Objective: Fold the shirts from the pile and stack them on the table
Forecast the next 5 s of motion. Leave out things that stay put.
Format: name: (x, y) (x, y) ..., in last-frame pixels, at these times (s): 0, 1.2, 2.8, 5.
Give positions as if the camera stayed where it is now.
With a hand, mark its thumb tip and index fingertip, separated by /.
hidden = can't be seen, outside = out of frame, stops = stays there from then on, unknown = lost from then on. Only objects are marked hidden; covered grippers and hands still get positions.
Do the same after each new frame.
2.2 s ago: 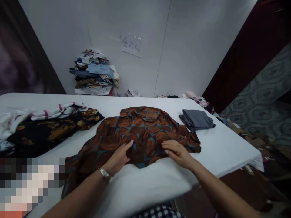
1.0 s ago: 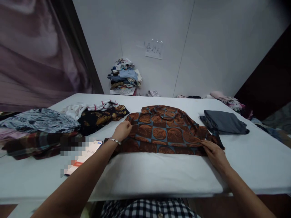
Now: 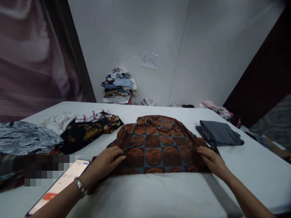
brown and blue patterned shirt: (153, 147) (153, 146) (152, 154) (154, 150)
left hand: (125, 156)/(125, 156) (129, 122)/(129, 121) unknown
right hand: (201, 155)/(195, 152) (188, 93)/(187, 94) (152, 133)/(149, 131) (192, 136)/(191, 139)

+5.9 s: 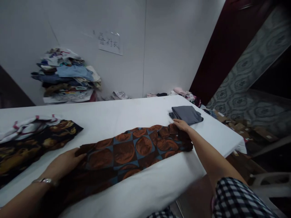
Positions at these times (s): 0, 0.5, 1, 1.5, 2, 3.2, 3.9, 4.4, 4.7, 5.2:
brown and blue patterned shirt: (130, 154) (125, 151) (131, 149) (135, 149) (150, 147) (146, 148) (143, 149) (139, 150) (150, 143) (151, 143)
right hand: (174, 122)/(172, 121) (173, 123)/(172, 120) (147, 142)/(145, 134) (131, 160)/(127, 150) (141, 140)/(138, 133) (133, 161)/(127, 153) (140, 157)/(133, 152) (135, 165)/(127, 158) (144, 150)/(140, 142) (154, 152)/(151, 139)

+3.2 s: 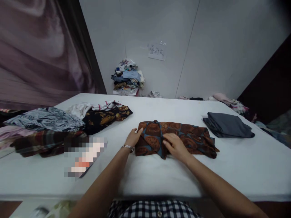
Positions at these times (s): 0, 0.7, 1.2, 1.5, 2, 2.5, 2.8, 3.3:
brown and blue patterned shirt: (175, 139) (172, 138) (168, 138) (180, 134) (179, 136) (181, 138) (179, 140) (184, 114)
left hand: (143, 128)/(138, 129) (146, 134)/(141, 130) (140, 134)/(137, 126) (172, 124)/(166, 115) (165, 128)/(162, 122) (175, 124)/(174, 117) (182, 127)/(181, 123) (179, 104)/(177, 104)
right hand: (164, 143)/(160, 136) (169, 143)/(163, 138) (163, 148)/(158, 141) (174, 138)/(171, 131) (182, 143)/(181, 133) (195, 151)/(195, 153) (187, 141)/(186, 143) (196, 124)/(194, 120)

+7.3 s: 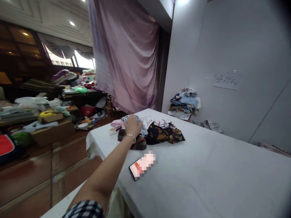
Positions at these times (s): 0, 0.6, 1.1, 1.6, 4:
black and white newspaper-print shirt: (139, 126) (143, 121) (211, 156) (230, 186) (223, 174)
left hand: (142, 123)/(136, 118) (143, 108)/(141, 107) (233, 208)/(245, 205) (204, 167)/(205, 160) (222, 132)/(218, 136)

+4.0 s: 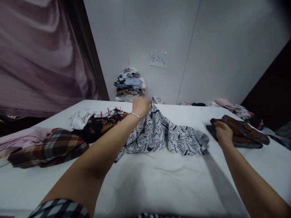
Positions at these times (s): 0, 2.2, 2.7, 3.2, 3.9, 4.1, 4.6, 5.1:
black and white newspaper-print shirt: (157, 134) hidden (163, 144) (156, 143) (153, 150) (156, 148) (157, 148) (168, 144)
right hand: (207, 122)/(208, 121) (186, 131)/(184, 123) (177, 161)/(174, 148) (195, 172)/(188, 167) (193, 152)/(188, 151) (189, 151)/(183, 151) (184, 143)/(182, 140) (146, 142)/(144, 138)

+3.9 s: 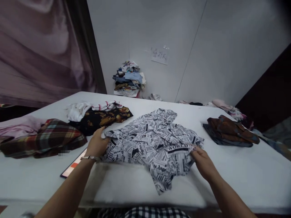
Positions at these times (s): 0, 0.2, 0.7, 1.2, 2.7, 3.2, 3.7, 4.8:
black and white newspaper-print shirt: (152, 144) (155, 142) (155, 143) (168, 139) (141, 56) (146, 116) (154, 133) (156, 124)
left hand: (111, 135)/(106, 127) (119, 147)/(113, 136) (117, 159)/(116, 151) (138, 137)/(138, 126) unknown
right hand: (191, 148)/(186, 147) (187, 147)/(181, 147) (183, 139)/(180, 137) (146, 136)/(143, 133) (201, 27)/(191, 25) (193, 106)/(193, 104) (204, 126)/(209, 124) (205, 126)/(201, 130)

